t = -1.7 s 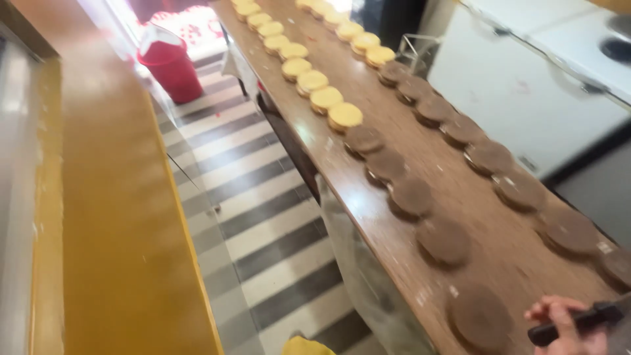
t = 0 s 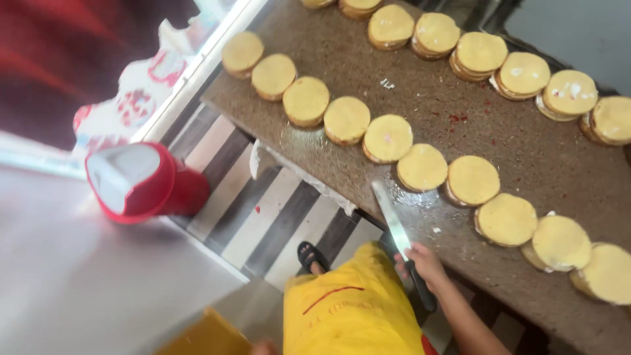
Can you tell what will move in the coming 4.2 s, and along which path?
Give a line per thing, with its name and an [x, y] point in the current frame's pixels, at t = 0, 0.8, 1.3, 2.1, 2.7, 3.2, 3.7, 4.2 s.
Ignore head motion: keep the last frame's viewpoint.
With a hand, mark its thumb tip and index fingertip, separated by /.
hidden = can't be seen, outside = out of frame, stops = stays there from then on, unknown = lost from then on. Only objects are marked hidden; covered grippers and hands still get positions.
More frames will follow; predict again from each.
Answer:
black-handled palette knife: [402, 242] [358, 244] [342, 225] [337, 267] [324, 207] [273, 198] [317, 288] [252, 190]
round yellow layer cake: [243, 53] [243, 53] [243, 53] [243, 53] [243, 53] [245, 133] [357, 181] [357, 181]
round yellow layer cake: [306, 101] [306, 101] [306, 101] [349, 207] [382, 224] stops
round yellow layer cake: [347, 120] [301, 189] [356, 156] [369, 143] stops
right hand: [405, 246]/[400, 248] [364, 245]/[359, 256] [344, 221]/[339, 222] [338, 274]/[334, 278] [323, 209]/[319, 212] [275, 200]/[271, 202] [312, 306]/[318, 291] [260, 228]/[261, 212]

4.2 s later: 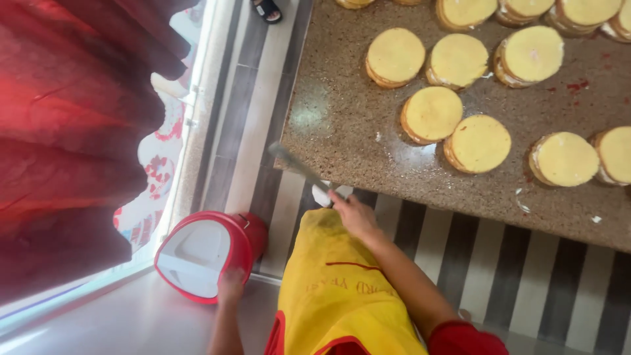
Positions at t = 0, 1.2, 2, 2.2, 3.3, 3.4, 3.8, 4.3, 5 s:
black-handled palette knife: [315, 179] [421, 224] [377, 214] [322, 203] [432, 218] [433, 220] [356, 175] [378, 163] [356, 154]
round yellow layer cake: [432, 114] [432, 114] [319, 170] [248, 173] [249, 164] stops
round yellow layer cake: [395, 57] [395, 57] [395, 57] [395, 57] [395, 57] [395, 57] [395, 57] [395, 57] [356, 73]
round yellow layer cake: [478, 144] [478, 144] [478, 144] [478, 144] [442, 155] [431, 158] [306, 129] [268, 62] [268, 62]
left hand: [240, 270]/[238, 272] [304, 184]/[308, 184] [360, 215]/[351, 186] [303, 209]/[292, 184] [431, 201]/[441, 174] [427, 200]/[434, 172] [334, 163]/[322, 142] [337, 118]/[336, 92] [326, 139]/[321, 113]
right hand: [340, 210]/[334, 195] [423, 262]/[429, 247] [392, 238]/[390, 222] [341, 225]/[334, 211] [418, 247]/[427, 235] [424, 245]/[433, 234] [371, 198]/[369, 184] [384, 199]/[389, 185] [369, 183]/[369, 170]

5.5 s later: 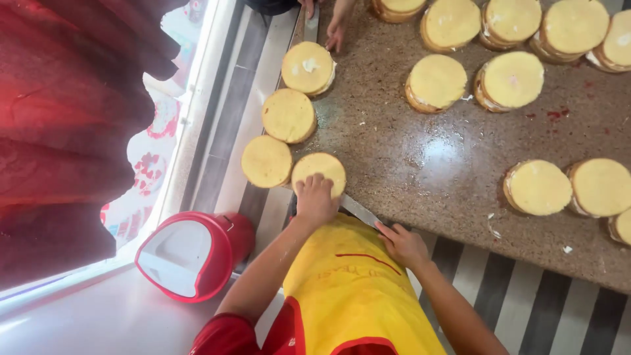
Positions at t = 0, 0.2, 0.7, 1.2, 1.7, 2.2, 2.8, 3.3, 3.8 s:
black-handled palette knife: [365, 215] [347, 214] [354, 172] [330, 146] [380, 184] [356, 195] [397, 115] [396, 136] [384, 156]
round yellow layer cake: [318, 177] [293, 188] [236, 181] [283, 179] stops
round yellow layer cake: [436, 83] [436, 83] [436, 83] [310, 54] [458, 114] [315, 148] [300, 40] stops
round yellow layer cake: [510, 81] [510, 81] [510, 81] [510, 81] [510, 81] [510, 81] [500, 2] [444, 23] [355, 71]
left hand: [341, 199]/[333, 180] [331, 192]/[326, 177] [286, 171]/[284, 162] [333, 112]/[335, 93] [372, 152]/[367, 129] [339, 158]/[337, 144] [394, 80]/[405, 47] [394, 103]/[401, 80] [366, 135]/[362, 108]
right hand: [378, 239]/[375, 223] [362, 231]/[357, 217] [355, 207]/[363, 193] [322, 177]/[328, 166] [381, 220]/[385, 203] [376, 216]/[370, 201] [391, 144]/[399, 134] [385, 165]/[395, 155] [385, 186]/[389, 170]

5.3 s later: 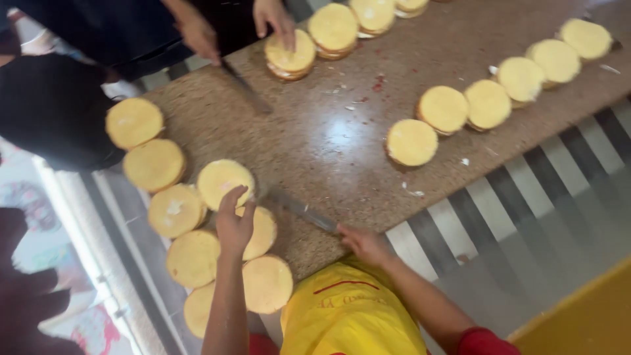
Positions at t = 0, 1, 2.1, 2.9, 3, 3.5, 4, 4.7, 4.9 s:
black-handled palette knife: [311, 215] [418, 192] [384, 205] [434, 152] [425, 157] [309, 225] [428, 168] [304, 168] [227, 188]
round yellow layer cake: [225, 184] [176, 204] stops
round yellow layer cake: [411, 143] [386, 158] [258, 275] [206, 280] stops
round yellow layer cake: [443, 109] [443, 109] [443, 109] [406, 113] [385, 129] [233, 232] [181, 234] stops
round yellow layer cake: [486, 104] [486, 104] [486, 104] [486, 104] [486, 104] [486, 104] [410, 93] [212, 148] [116, 189]
left hand: [252, 201]/[245, 190] [401, 178]/[388, 160] [283, 259]/[273, 244] [413, 141]/[400, 122] [400, 154]/[385, 136] [266, 207]/[246, 197] [318, 148]/[314, 142] [282, 159]/[265, 145] [205, 181]/[176, 176]
right hand: [348, 234]/[343, 221] [427, 215]/[425, 202] [411, 234]/[409, 218] [448, 171]/[445, 158] [442, 175]/[435, 161] [340, 228]/[328, 219] [449, 203]/[450, 188] [323, 180]/[315, 170] [244, 196]/[237, 187]

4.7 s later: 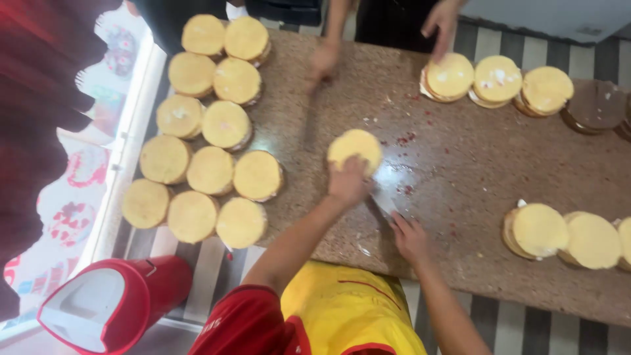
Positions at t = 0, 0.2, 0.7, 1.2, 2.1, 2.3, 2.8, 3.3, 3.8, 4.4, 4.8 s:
black-handled palette knife: [385, 204] [310, 172] [396, 235] [518, 250] [396, 240] [362, 240] [434, 188] [501, 260] [539, 219] [408, 153] [429, 176]
round yellow layer cake: [355, 153] [262, 129] [270, 130] [311, 39] stops
round yellow layer cake: [536, 231] [536, 231] [536, 231] [537, 193] [351, 211] [311, 206] [240, 190] [331, 150] stops
round yellow layer cake: [590, 240] [590, 240] [590, 240] [590, 240] [590, 240] [590, 240] [590, 240] [590, 240] [563, 158] [382, 104] [334, 109]
left hand: [372, 183]/[367, 161] [299, 155]/[280, 134] [310, 158]/[308, 148] [525, 224]/[538, 200] [378, 236]/[362, 213] [346, 226]/[348, 201] [293, 200]/[290, 177] [428, 182]/[439, 157] [537, 197]/[540, 170] [391, 139]/[372, 121] [354, 129]/[349, 112]
right hand: [394, 227]/[393, 214] [319, 189]/[318, 178] [408, 280]/[413, 265] [505, 273]/[518, 266] [411, 260]/[407, 245] [372, 256]/[368, 239] [437, 231]/[446, 219] [494, 304]/[506, 291] [535, 248]/[542, 236] [425, 173]/[421, 160] [460, 212]/[460, 197]

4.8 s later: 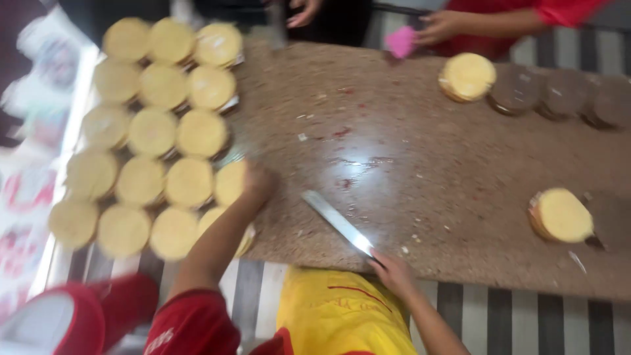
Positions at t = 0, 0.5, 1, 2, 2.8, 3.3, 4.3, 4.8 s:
black-handled palette knife: [345, 229] [518, 252] [515, 253] [299, 203] [418, 158] [378, 208] [487, 238] [514, 195]
round yellow layer cake: [562, 216] [584, 191] [579, 200] [238, 108] [269, 86] stops
round chocolate layer cake: [611, 223] [611, 223] [611, 223] [611, 223] [611, 223] [611, 223] [611, 223] [534, 147]
left hand: [278, 183]/[273, 166] [481, 208]/[482, 195] [520, 231]/[522, 208] [285, 147]/[286, 141] [234, 151]/[229, 141] [193, 184]/[177, 173] unknown
right hand: [372, 264]/[372, 249] [507, 290]/[516, 283] [507, 273]/[515, 263] [324, 236]/[325, 216] [404, 185]/[405, 179] [383, 248]/[385, 233] [475, 276]/[487, 263] [501, 217]/[513, 206]

